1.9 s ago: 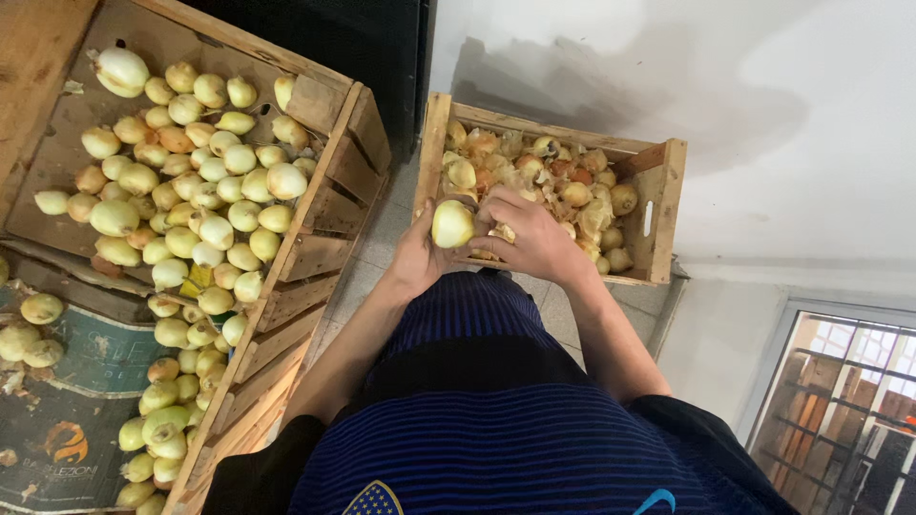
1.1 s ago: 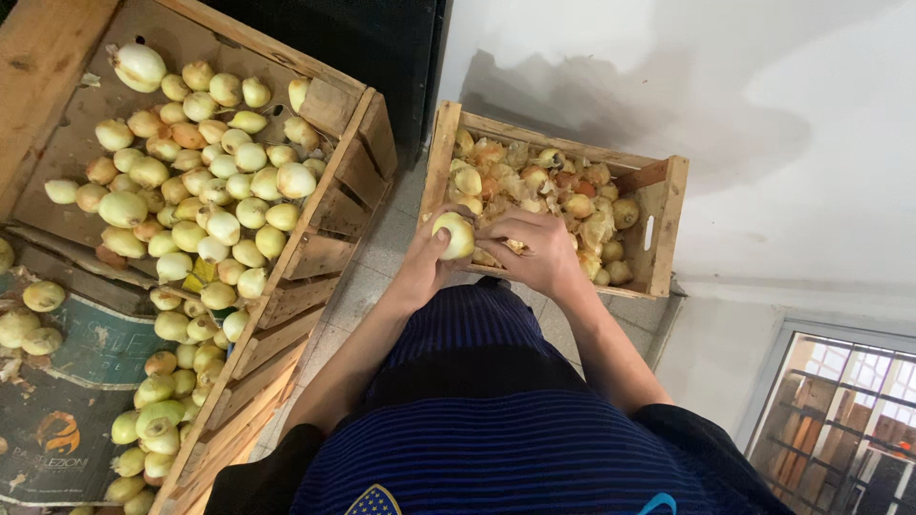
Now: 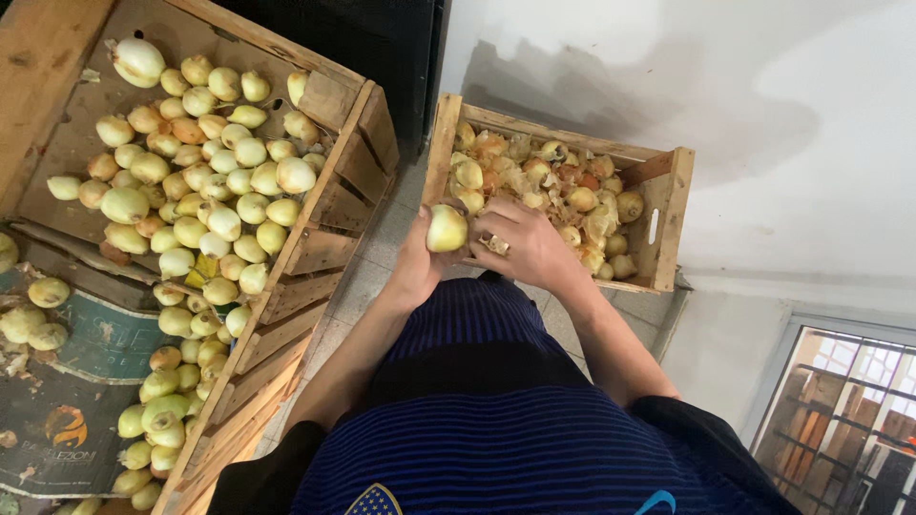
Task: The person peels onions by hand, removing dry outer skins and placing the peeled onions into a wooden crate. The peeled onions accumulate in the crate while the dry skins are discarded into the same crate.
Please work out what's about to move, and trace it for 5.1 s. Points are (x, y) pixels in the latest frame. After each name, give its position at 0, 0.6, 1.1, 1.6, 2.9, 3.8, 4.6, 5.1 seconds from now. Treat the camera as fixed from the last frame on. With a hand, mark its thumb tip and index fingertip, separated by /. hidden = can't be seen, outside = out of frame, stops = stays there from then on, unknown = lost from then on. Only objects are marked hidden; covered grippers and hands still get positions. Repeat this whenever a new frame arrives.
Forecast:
left hand: (421, 199)/(461, 208) (428, 204)/(470, 211) (428, 207)/(467, 205) (424, 206)/(461, 207) (442, 216)/(447, 198) (475, 241)/(454, 204) (446, 231)/(453, 199) (441, 229)/(450, 200)
right hand: (462, 241)/(472, 235) (466, 254)/(477, 241) (463, 252)/(478, 224) (460, 250)/(478, 239) (467, 238)/(481, 232) (467, 240)/(484, 220) (464, 244)/(483, 235) (467, 242)/(486, 224)

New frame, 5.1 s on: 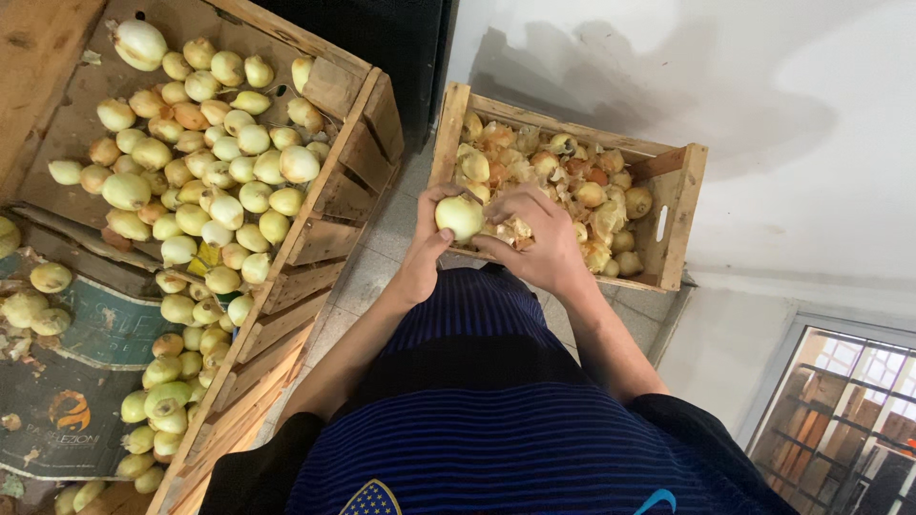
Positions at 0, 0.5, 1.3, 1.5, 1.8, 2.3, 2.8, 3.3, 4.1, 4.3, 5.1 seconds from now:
pale yellow round onion: (459, 216) (455, 210) (453, 204) (442, 199) (445, 204) (451, 213) (451, 214) (444, 208) (447, 215) stops
left hand: (444, 224)/(453, 193) (439, 216)/(448, 184) (433, 212)/(432, 196) (428, 206)/(419, 187) (421, 206)/(438, 169) (427, 210)/(455, 177) (437, 209)/(460, 177) (424, 202)/(451, 178) (425, 201)/(460, 178) (427, 203)/(451, 183) (422, 196)/(465, 197)
right hand: (470, 238)/(490, 220) (467, 247)/(470, 247) (474, 218)/(478, 218) (483, 232)/(489, 238) (485, 212)/(502, 207) (456, 238)/(466, 191) (463, 236)/(481, 225) (459, 242)/(468, 235) (462, 229)/(465, 210) (474, 232)/(473, 230) (478, 222)/(482, 208)

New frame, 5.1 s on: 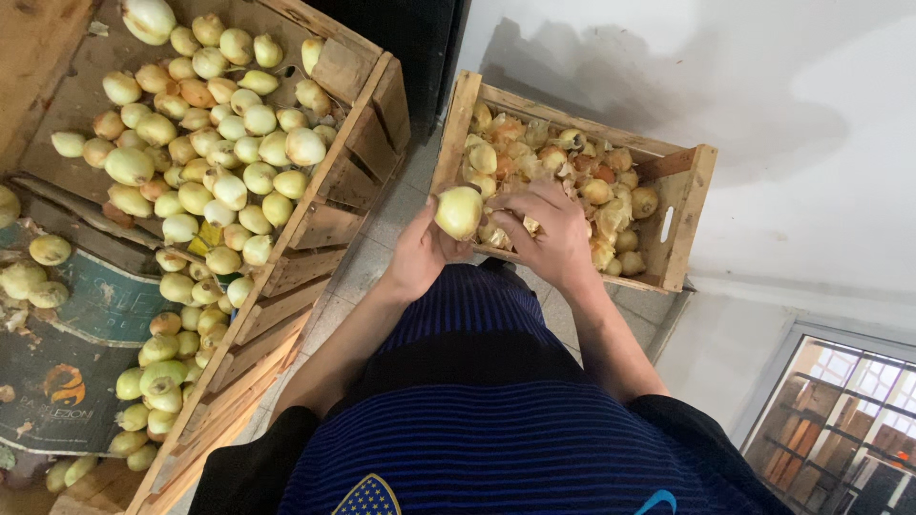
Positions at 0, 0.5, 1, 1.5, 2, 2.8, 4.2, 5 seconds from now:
pale yellow round onion: (459, 212) (460, 213) (447, 201) (387, 197) (318, 206) (223, 219) stops
small yellow onion: hidden hidden hidden hidden hidden hidden (513, 202) (484, 194)
left hand: (433, 186)/(475, 189) (433, 195)/(465, 189) (417, 188)/(447, 175) (407, 205)/(385, 176) (232, 253)/(223, 223) (505, 168)/(503, 155) (482, 166)/(502, 175) (488, 206)/(471, 176)
right hand: (489, 215)/(494, 201) (473, 229)/(487, 217) (463, 256)/(474, 251) (486, 228)/(482, 208) (480, 236)/(474, 222) (505, 255)/(502, 243) (525, 206)/(512, 180) (493, 211)/(505, 211)

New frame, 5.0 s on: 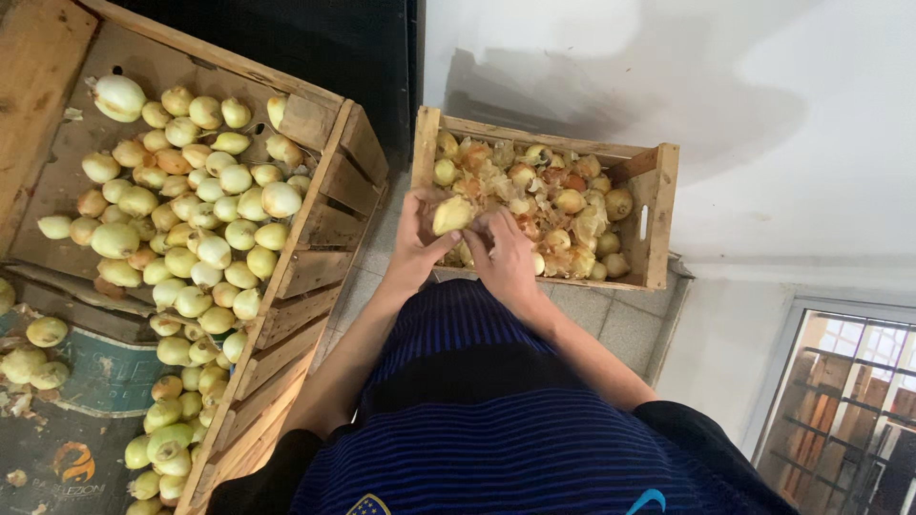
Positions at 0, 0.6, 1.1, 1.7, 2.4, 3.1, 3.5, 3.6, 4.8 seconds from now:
small yellow onion: (452, 216) (451, 224) (439, 212) (448, 218) (458, 227) (501, 230) (527, 231) (532, 235) (544, 226)
left hand: (458, 227)/(438, 201) (446, 221)/(451, 202) (427, 211)/(429, 196) (448, 224)/(434, 203) (465, 241)/(453, 210) (515, 239)/(498, 221) (528, 240)/(517, 227) (525, 240)/(521, 230) (484, 210)/(489, 189)
right hand: (464, 231)/(475, 229) (463, 246)/(470, 244) (472, 245)/(477, 225) (463, 237)/(474, 256) (480, 222)/(479, 219) (506, 238)/(491, 207) (523, 254)/(513, 211) (518, 254)/(515, 218) (543, 245)/(538, 203)

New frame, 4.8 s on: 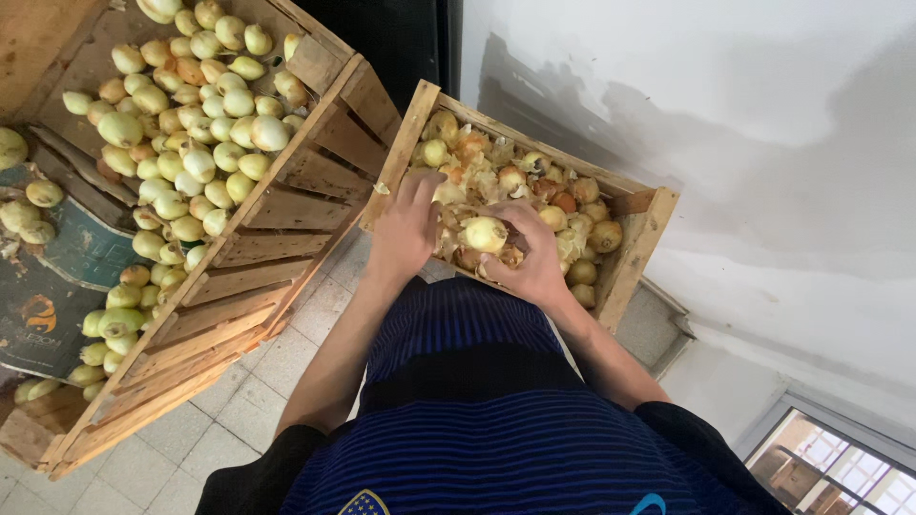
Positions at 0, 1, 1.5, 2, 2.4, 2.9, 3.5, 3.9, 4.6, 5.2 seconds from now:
small yellow onion: (485, 233) (469, 244) (464, 235) (457, 232) (429, 222) (402, 217) (365, 222) (392, 213) hidden hidden
golden yellow onion: hidden hidden hidden hidden hidden hidden hidden (474, 192) (437, 195) (428, 190)
left hand: (436, 201)/(445, 181) (458, 236)/(454, 242) (465, 242)/(449, 223) (447, 224)/(436, 230) (440, 231)/(439, 206) (394, 203)/(419, 205) (386, 236)/(375, 210) (408, 222)/(403, 204) (258, 201)/(234, 184) (129, 475)/(163, 369)
right hand: (479, 252)/(487, 209) (458, 260)/(470, 233) (457, 249)/(471, 212) (444, 243)/(454, 211) (431, 241)/(445, 207) (444, 212)/(452, 227) (442, 196)/(442, 200) (476, 159)/(460, 169) (429, 178)/(433, 177) (437, 158)/(423, 171)

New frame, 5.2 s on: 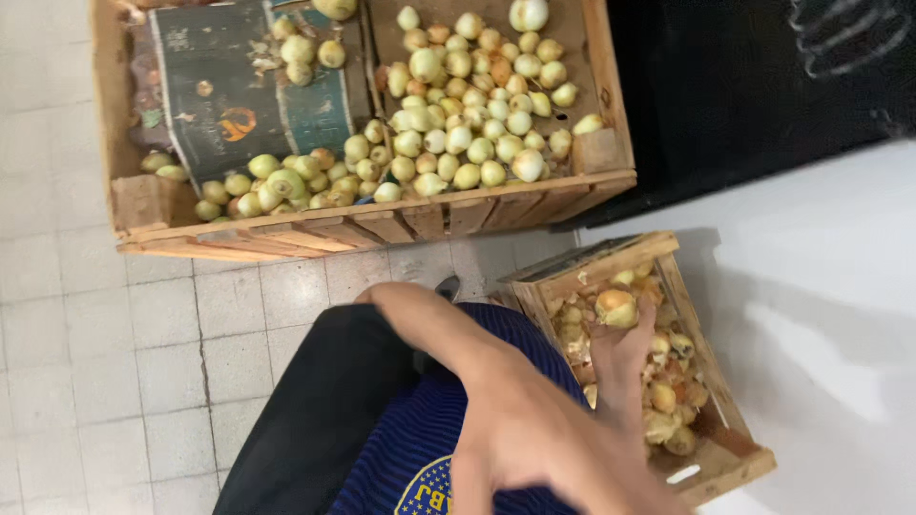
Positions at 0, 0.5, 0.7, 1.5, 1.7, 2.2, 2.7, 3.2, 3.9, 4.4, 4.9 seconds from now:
golden yellow onion: (615, 308) (632, 338) (628, 350) (648, 369) (660, 368) (644, 350) (635, 352) (637, 365) stops
left hand: (543, 458)/(637, 412) (656, 394)/(725, 348) (699, 414)/(766, 370) (649, 346)/(651, 351) (656, 364)/(677, 348) (642, 344)/(653, 330) (633, 367)/(646, 339) (639, 385)/(658, 359) (655, 356)/(630, 356) (663, 375)/(639, 364) (661, 355)/(637, 353)
right hand: (647, 295)/(624, 292) (661, 335)/(640, 320) (662, 352)/(645, 336) (635, 365)/(667, 359) (641, 365)/(671, 360) (633, 349)/(667, 339) (603, 354)/(655, 365) (609, 365)/(663, 368) (608, 364)/(663, 371) (604, 368)/(664, 365) (598, 368)/(662, 359)

